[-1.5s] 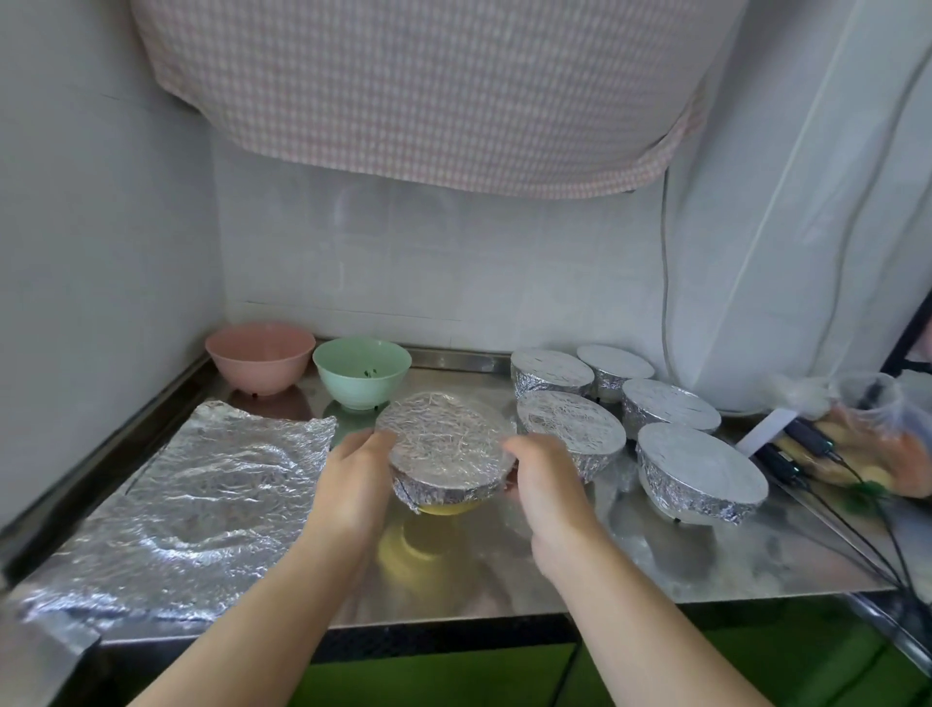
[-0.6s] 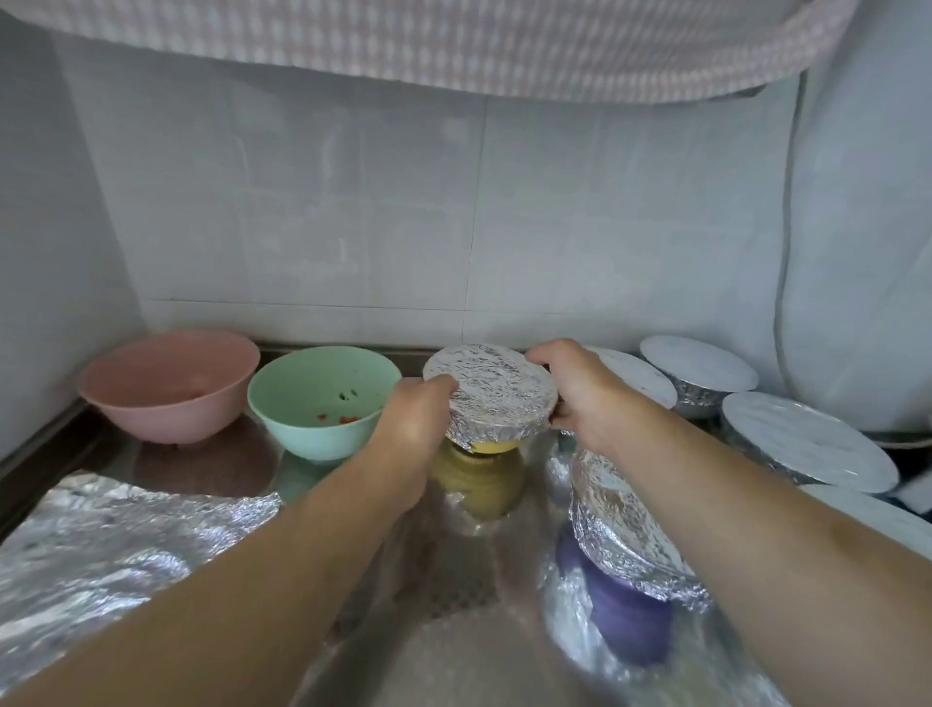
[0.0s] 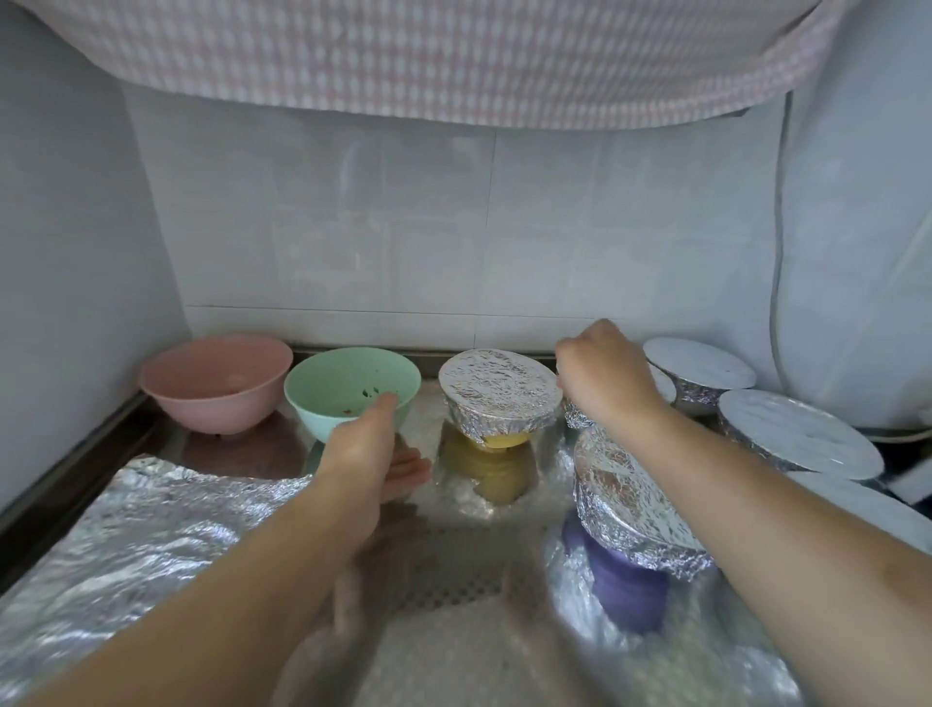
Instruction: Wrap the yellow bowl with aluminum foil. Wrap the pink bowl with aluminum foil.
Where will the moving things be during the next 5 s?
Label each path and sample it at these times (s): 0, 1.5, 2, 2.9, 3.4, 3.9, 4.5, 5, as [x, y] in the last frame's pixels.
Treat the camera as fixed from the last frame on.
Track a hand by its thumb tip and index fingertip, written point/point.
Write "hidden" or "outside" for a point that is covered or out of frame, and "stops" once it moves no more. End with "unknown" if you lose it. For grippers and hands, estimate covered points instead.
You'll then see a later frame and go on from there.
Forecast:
mint green bowl: [349, 392] outside outside outside outside outside hidden hidden
aluminum foil sheet: [138, 547] [138, 547] [215, 543] [237, 519] [298, 498] [387, 476] [460, 543] [460, 569]
left hand: [396, 399]/[402, 436] outside outside outside outside [132, 692]/[146, 620] [301, 652]/outside [306, 620]/[289, 550]
right hand: [571, 365]/[570, 374] [564, 693]/[578, 596] outside [168, 639]/[183, 650] [243, 637]/[213, 586] [494, 672]/[451, 597] [591, 577]/[621, 648] [588, 606]/[618, 660]

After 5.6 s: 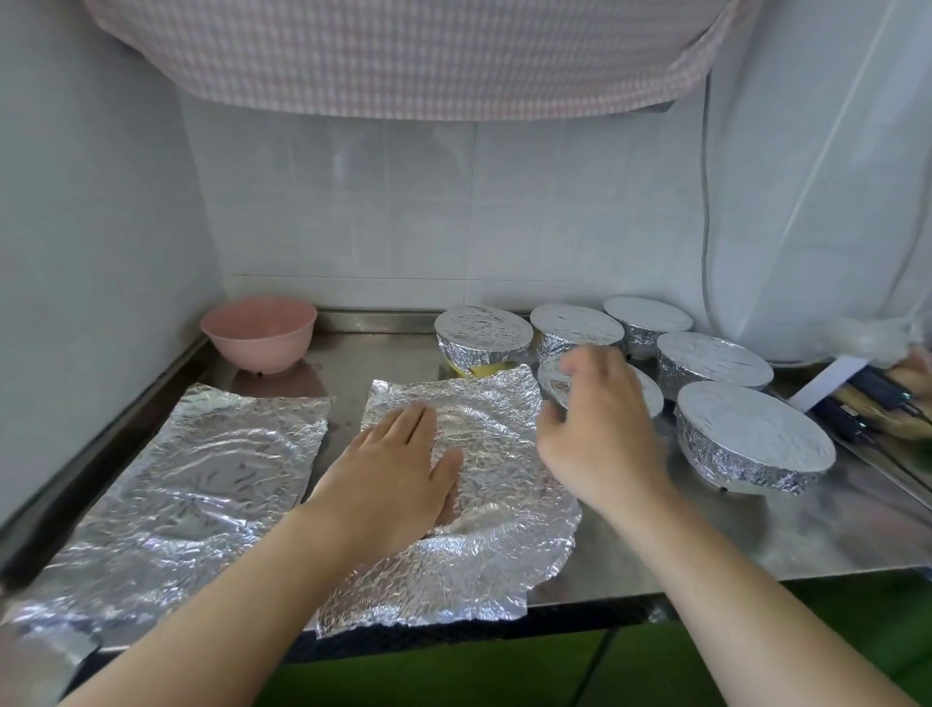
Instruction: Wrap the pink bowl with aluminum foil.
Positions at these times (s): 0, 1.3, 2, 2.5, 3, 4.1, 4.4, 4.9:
aluminum foil sheet: [466, 488] [461, 496] [464, 512] [455, 489] [447, 498] [458, 481] [457, 477] [457, 469]
left hand: [455, 450]/[436, 406] [443, 438]/[434, 440] [470, 451]/[434, 406] [494, 558]/[423, 395] [466, 415]/[448, 391] [420, 416]/[436, 398] [400, 419]/[417, 396] [434, 398]/[434, 430]
right hand: [548, 402]/[557, 374] [472, 429]/[474, 417] [487, 455]/[500, 405] [468, 451]/[495, 395] [447, 462]/[475, 398] [505, 428]/[506, 403] [500, 424]/[491, 405] [489, 409]/[470, 410]

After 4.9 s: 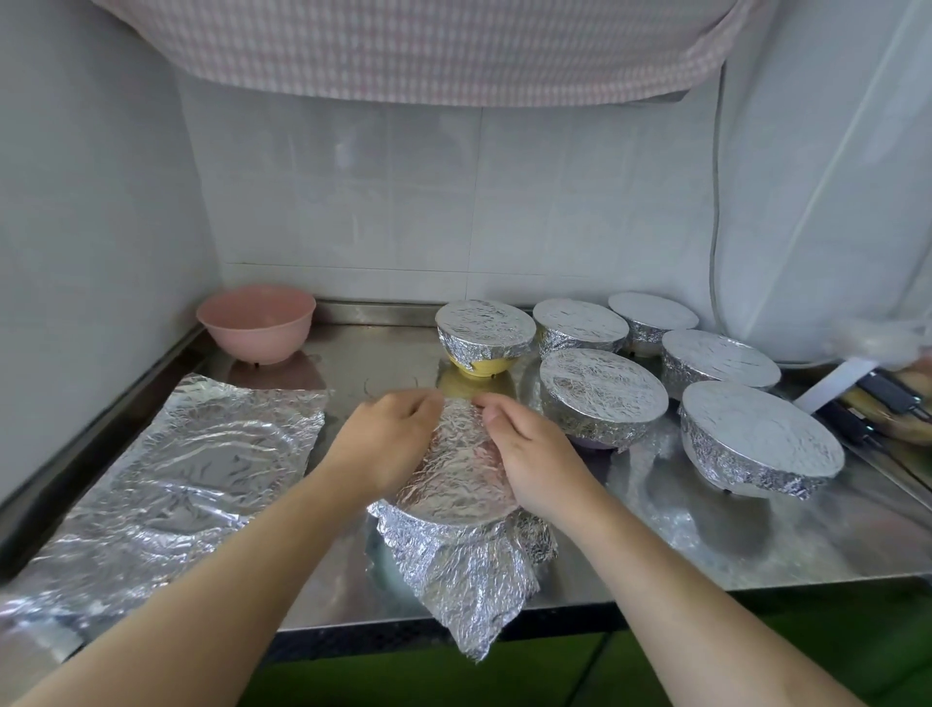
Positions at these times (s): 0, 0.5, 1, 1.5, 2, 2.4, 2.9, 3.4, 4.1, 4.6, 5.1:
mint green bowl: [456, 469] [451, 472] [448, 476] [447, 479] [443, 480] [438, 476] [445, 477] [433, 479] [444, 482] stops
aluminum foil sheet: [456, 466] [451, 466] [448, 469] [447, 471] [443, 471] [435, 462] [444, 466] [433, 468] [444, 470] stops
left hand: [433, 394]/[434, 426] [410, 400]/[411, 436] [395, 408]/[399, 444] [416, 403]/[412, 439] [414, 411]/[408, 442] [455, 473]/[381, 404] [480, 549]/[379, 399] [446, 462]/[382, 386] [402, 421]/[390, 394] [409, 446]/[378, 407] [404, 440]/[379, 408]
right hand: [490, 406]/[471, 407] [498, 432]/[515, 406] [489, 418]/[481, 402] [491, 427]/[516, 403] [477, 454]/[499, 441] [489, 447]/[512, 414] [508, 461]/[522, 423] [463, 437]/[484, 407] [450, 403]/[438, 399] [513, 434]/[498, 408] [525, 439]/[496, 435]

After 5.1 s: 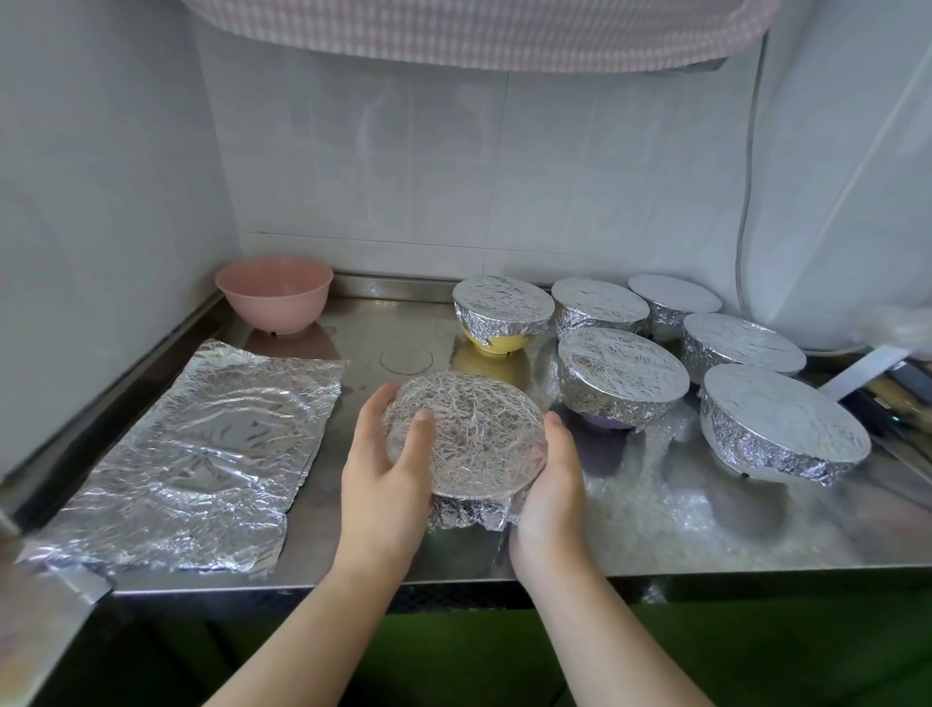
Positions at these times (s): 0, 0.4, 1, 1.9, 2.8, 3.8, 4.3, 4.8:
left hand: [424, 408]/[399, 376] [415, 423]/[408, 399] [458, 367]/[463, 371] [421, 382]/[445, 368] [398, 395]/[406, 394] [487, 524]/[421, 405] [489, 520]/[422, 405] [501, 526]/[430, 405]
right hand: [544, 412]/[514, 409] [552, 431]/[516, 411] [511, 392]/[505, 371] [515, 378]/[498, 387] [547, 400]/[519, 404] [470, 520]/[515, 412] [487, 497]/[506, 417] [573, 407]/[529, 399]

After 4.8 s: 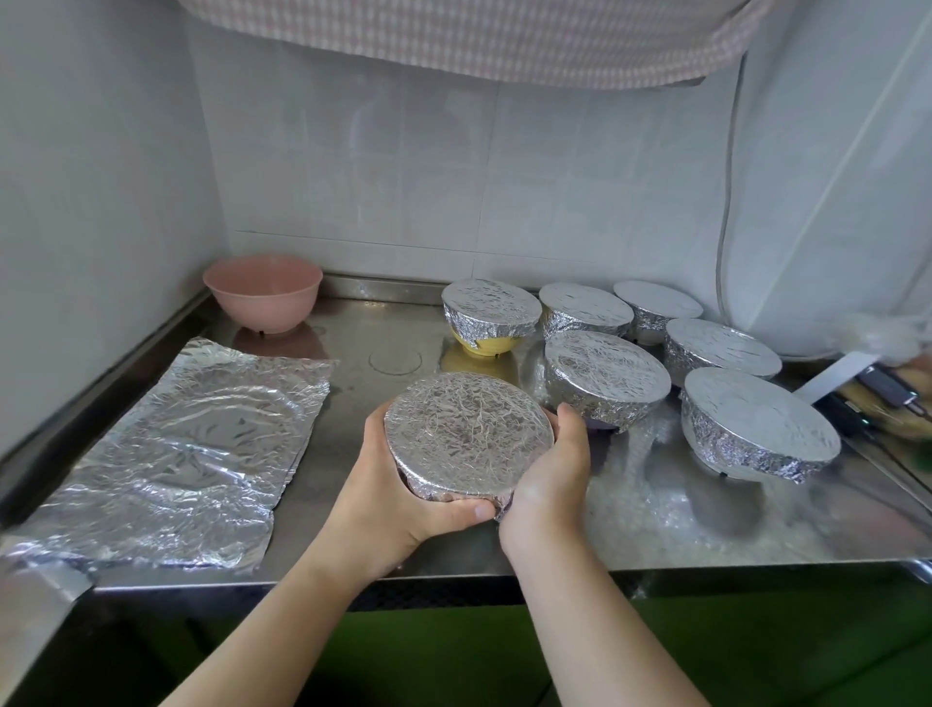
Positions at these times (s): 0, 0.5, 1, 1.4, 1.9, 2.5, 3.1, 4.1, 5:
left hand: [488, 521]/[419, 403] [497, 523]/[424, 402] [484, 519]/[399, 364] [500, 518]/[408, 360] [496, 527]/[399, 359] [492, 534]/[401, 368] [488, 529]/[418, 391] [501, 528]/[431, 409] [415, 399]/[427, 373]
right hand: [559, 406]/[516, 399] [554, 409]/[515, 400] [546, 385]/[527, 389] [540, 381]/[531, 370] [534, 390]/[529, 377] [537, 399]/[538, 382] [545, 405]/[523, 398] [551, 428]/[522, 415] [547, 423]/[516, 408]

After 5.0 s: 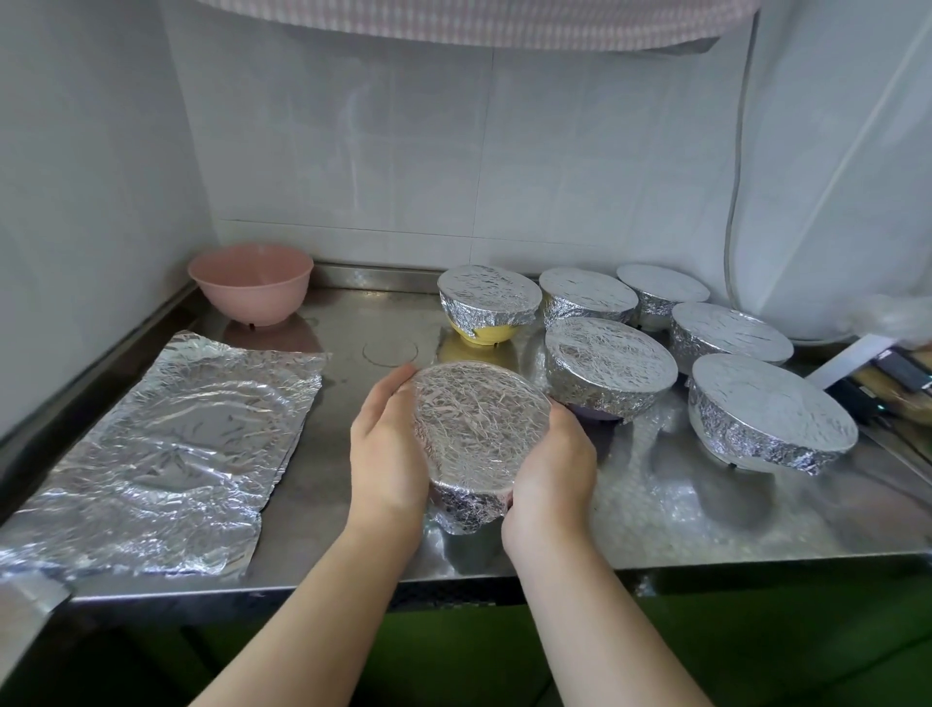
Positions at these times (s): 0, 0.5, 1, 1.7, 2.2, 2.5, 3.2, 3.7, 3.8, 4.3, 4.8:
aluminum foil sheet: [476, 427] [471, 429] [464, 427] [469, 431] [472, 431] [483, 434] [480, 440] [483, 443] stops
left hand: [406, 393]/[419, 365] [398, 402]/[405, 382] [393, 393]/[389, 369] [383, 388]/[409, 372] [391, 408]/[419, 378] [400, 398]/[422, 378] [398, 409]/[436, 394] [404, 401]/[424, 392] [402, 403]/[433, 415] [404, 400]/[429, 399] [402, 396]/[427, 392]
right hand: [547, 416]/[514, 401] [550, 433]/[523, 412] [527, 386]/[506, 370] [527, 400]/[509, 402] [525, 391]/[500, 378] [524, 371]/[496, 366] [511, 373]/[489, 375] [491, 356]/[466, 367] [492, 359]/[471, 369] [478, 364]/[473, 369] [475, 360]/[467, 373]

